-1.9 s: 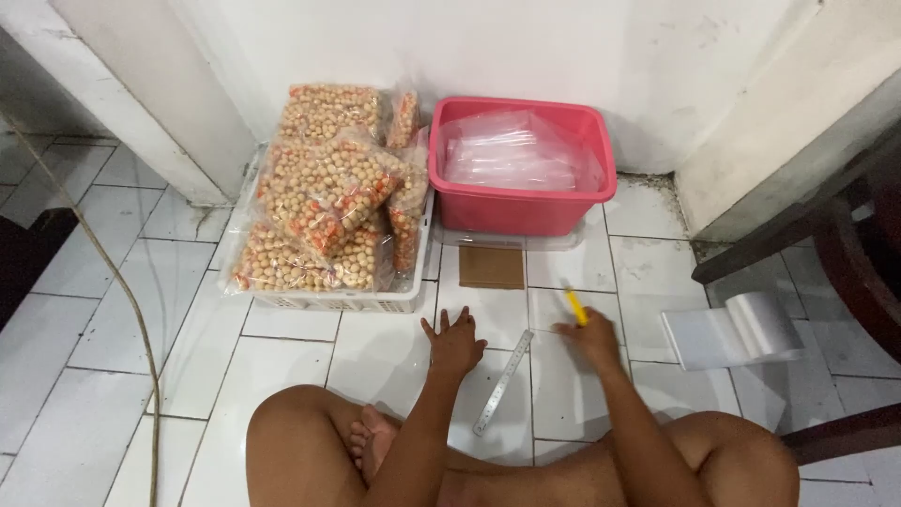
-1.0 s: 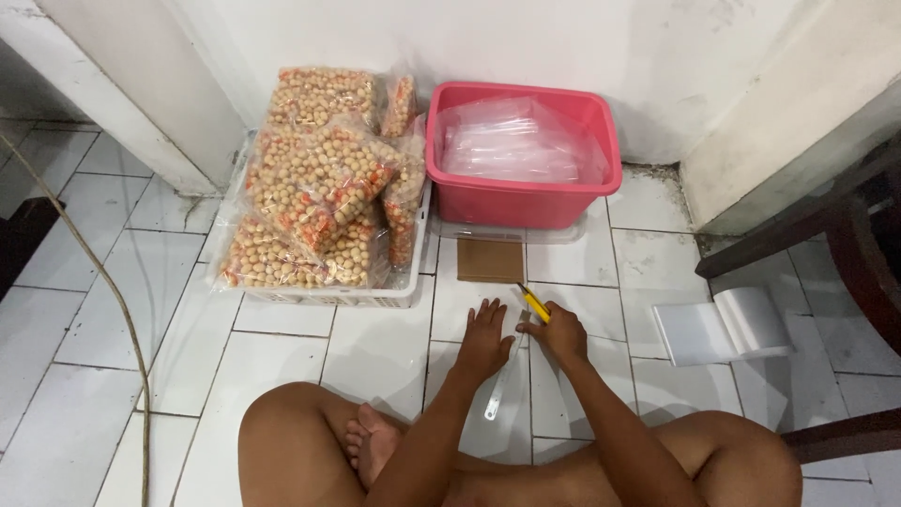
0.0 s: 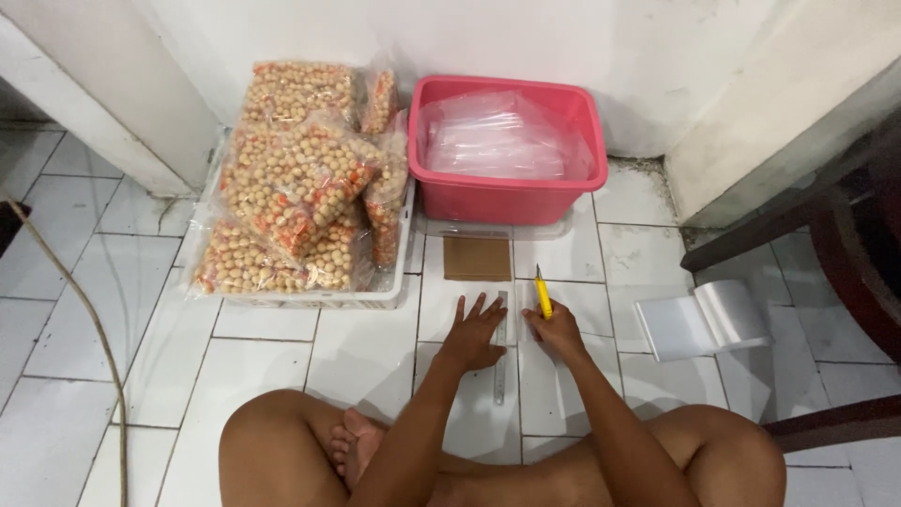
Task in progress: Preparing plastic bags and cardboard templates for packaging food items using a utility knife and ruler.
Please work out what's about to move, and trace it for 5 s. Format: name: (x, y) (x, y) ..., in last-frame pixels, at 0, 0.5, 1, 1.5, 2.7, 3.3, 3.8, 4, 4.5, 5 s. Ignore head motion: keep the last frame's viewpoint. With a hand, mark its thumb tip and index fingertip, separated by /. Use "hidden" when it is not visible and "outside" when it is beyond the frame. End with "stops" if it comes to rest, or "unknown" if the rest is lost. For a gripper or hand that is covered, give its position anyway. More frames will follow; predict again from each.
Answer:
yellow utility knife: (543, 296) (625, 292) (607, 283) (554, 296) (522, 314) (532, 305) stops
right hand: (526, 312)/(537, 319) (608, 314)/(638, 311) (579, 306)/(614, 288) (540, 324)/(563, 305) (524, 328)/(523, 306) (527, 323)/(526, 290) (522, 323)/(526, 292) stops

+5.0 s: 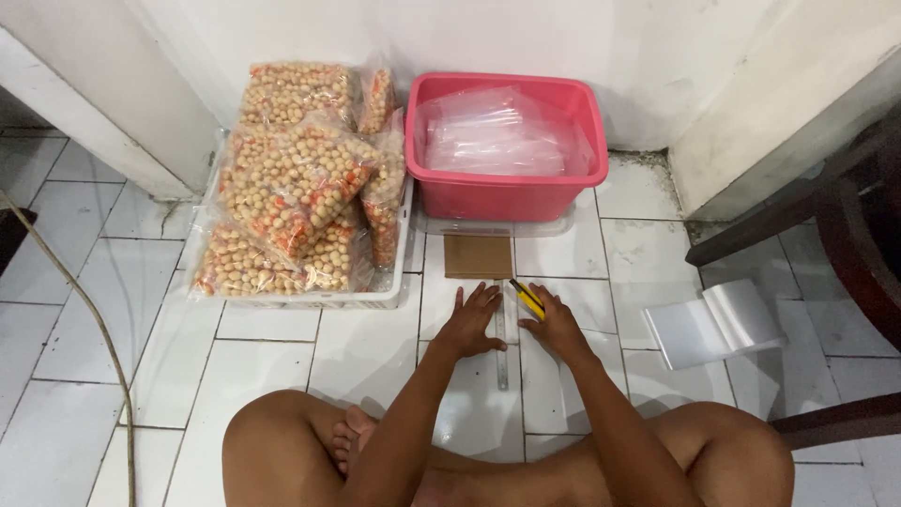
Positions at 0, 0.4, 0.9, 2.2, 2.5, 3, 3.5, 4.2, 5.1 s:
yellow utility knife: (529, 299) (530, 298) (529, 298) (516, 298) (513, 297) (516, 348) (520, 297) (518, 352) (515, 321)
metal ruler: (501, 335) (504, 328) (504, 327) (498, 322) (496, 318) (494, 323) stops
right hand: (520, 324)/(532, 286) (521, 323)/(533, 287) (520, 321)/(533, 287) (520, 312)/(525, 296) (520, 310)/(520, 296) (525, 363)/(522, 348) (523, 309)/(526, 292) (526, 370)/(526, 350) (523, 338)/(523, 318)

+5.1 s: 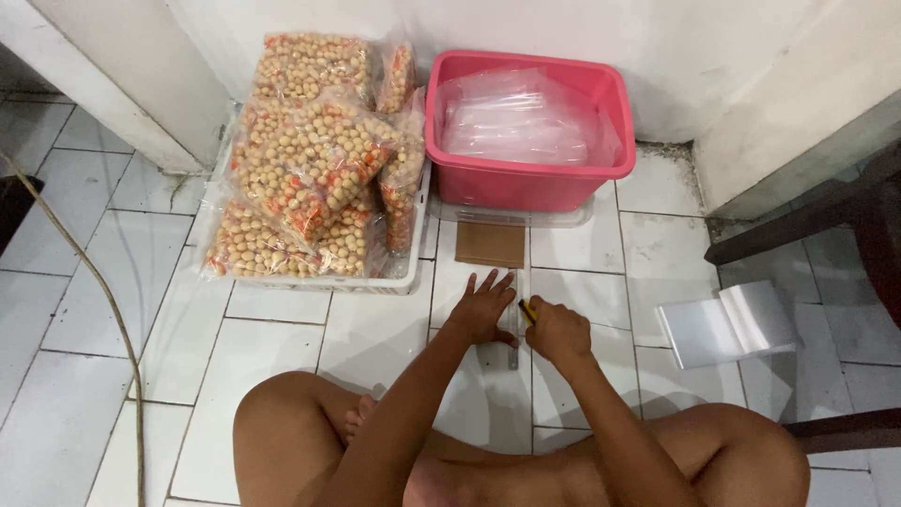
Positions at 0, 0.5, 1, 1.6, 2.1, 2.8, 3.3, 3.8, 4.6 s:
yellow utility knife: (528, 311) (526, 284) (526, 278) (571, 283) (566, 279) stops
metal ruler: (512, 318) (511, 318) (509, 321) (510, 325) (493, 324) stops
clear plastic bag: hidden hidden hidden (478, 299) (474, 298) (473, 296) (492, 290) (495, 273) (498, 258)
left hand: (517, 346)/(509, 300) (516, 345)/(509, 298) (516, 349)/(509, 302) (520, 351)/(508, 294) (495, 305)/(480, 278) (479, 301)/(464, 279) (466, 270)/(466, 270) (490, 268)/(465, 242) (474, 267)/(473, 262)
right hand: (536, 329)/(536, 309) (536, 300)/(533, 280) (533, 293)/(534, 277) (568, 298)/(582, 285) (559, 301)/(578, 286) (555, 304)/(581, 286) (529, 294)/(532, 279) (525, 279)/(523, 276) (530, 269)/(536, 269)

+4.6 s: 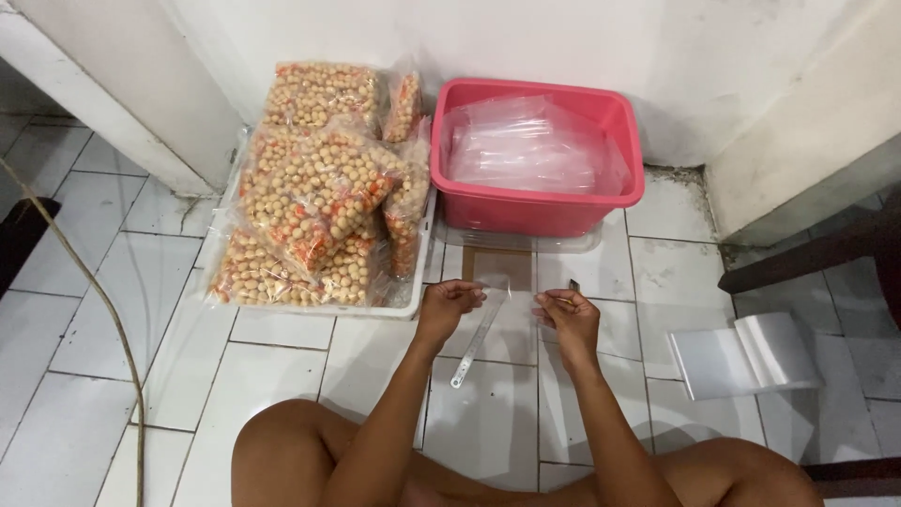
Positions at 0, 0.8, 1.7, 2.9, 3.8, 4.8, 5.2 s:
clear plastic bag: (507, 284) (514, 299) (516, 326) (516, 319) (514, 324) (516, 313) (519, 317)
left hand: (482, 293)/(481, 287) (485, 307)/(487, 300) (505, 323)/(500, 313) (479, 294)/(494, 299) (496, 320)/(495, 318) (479, 290)/(500, 295) (511, 315)/(508, 318)
right hand: (539, 296)/(546, 296) (553, 312)/(551, 296) (532, 322)/(536, 313) (564, 304)/(559, 293) (548, 316)/(539, 310) (539, 321)/(548, 293) (531, 328)/(541, 299)

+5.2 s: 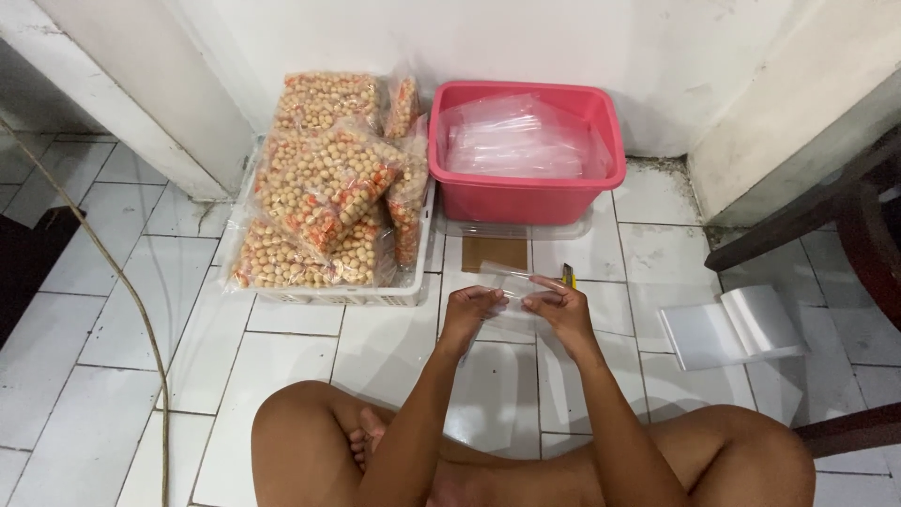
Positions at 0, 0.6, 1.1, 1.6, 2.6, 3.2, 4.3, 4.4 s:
clear plastic bag: (512, 294) (509, 290) (492, 266) (505, 269) (518, 277) (531, 272) (501, 278) (501, 278)
left hand: (505, 292)/(502, 296) (497, 285)/(495, 287) (468, 273)/(470, 271) (481, 274)/(482, 274) (511, 297)/(505, 287) (525, 308)/(519, 290) (465, 269)/(470, 269) (464, 268)/(468, 268)
right hand: (523, 303)/(532, 278) (528, 299)/(544, 270) (537, 292)/(549, 277) (496, 303)/(498, 283) (517, 299)/(544, 281) (568, 281)/(578, 278) (543, 285)/(542, 286) (541, 286)/(541, 286)

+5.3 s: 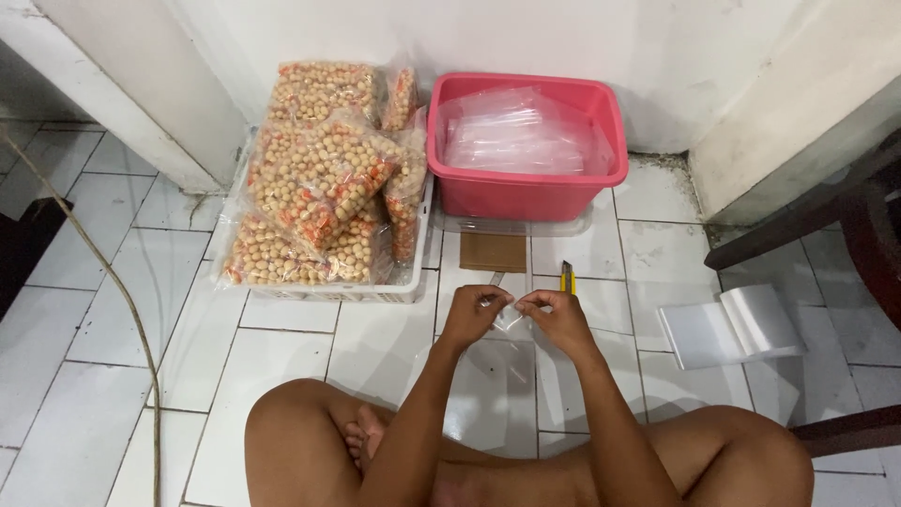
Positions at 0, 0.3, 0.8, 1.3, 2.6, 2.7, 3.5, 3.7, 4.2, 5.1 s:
metal ruler: (479, 313) (479, 313) (479, 313) (479, 313) (479, 313) (479, 313) (479, 313) (479, 313) (460, 295) (459, 298)
clear plastic bag: (508, 318) (500, 315) (505, 300) (511, 289) (535, 262) (528, 263) (514, 127) (515, 138) stops
roll of clear plastic: (742, 324) (742, 324) (742, 324) (742, 324) (742, 324) (742, 324) (742, 324) (742, 324) (742, 324) (719, 321)
left hand: (506, 299)/(511, 302) (480, 281)/(485, 282) (478, 272)/(481, 271) (501, 289)/(496, 286) (478, 312)/(448, 286) (478, 318)/(447, 286) (481, 316)/(450, 283) (478, 313)/(451, 284) (467, 308)/(463, 289) (460, 306)/(458, 292)
right hand: (521, 308)/(517, 309) (533, 306)/(529, 311) (522, 297)/(523, 284) (530, 291)/(534, 286) (562, 271)/(566, 269) (557, 273)/(558, 268) (576, 93)/(623, 103) (587, 144)/(634, 124) (540, 324)/(542, 296) (485, 337)/(504, 292)

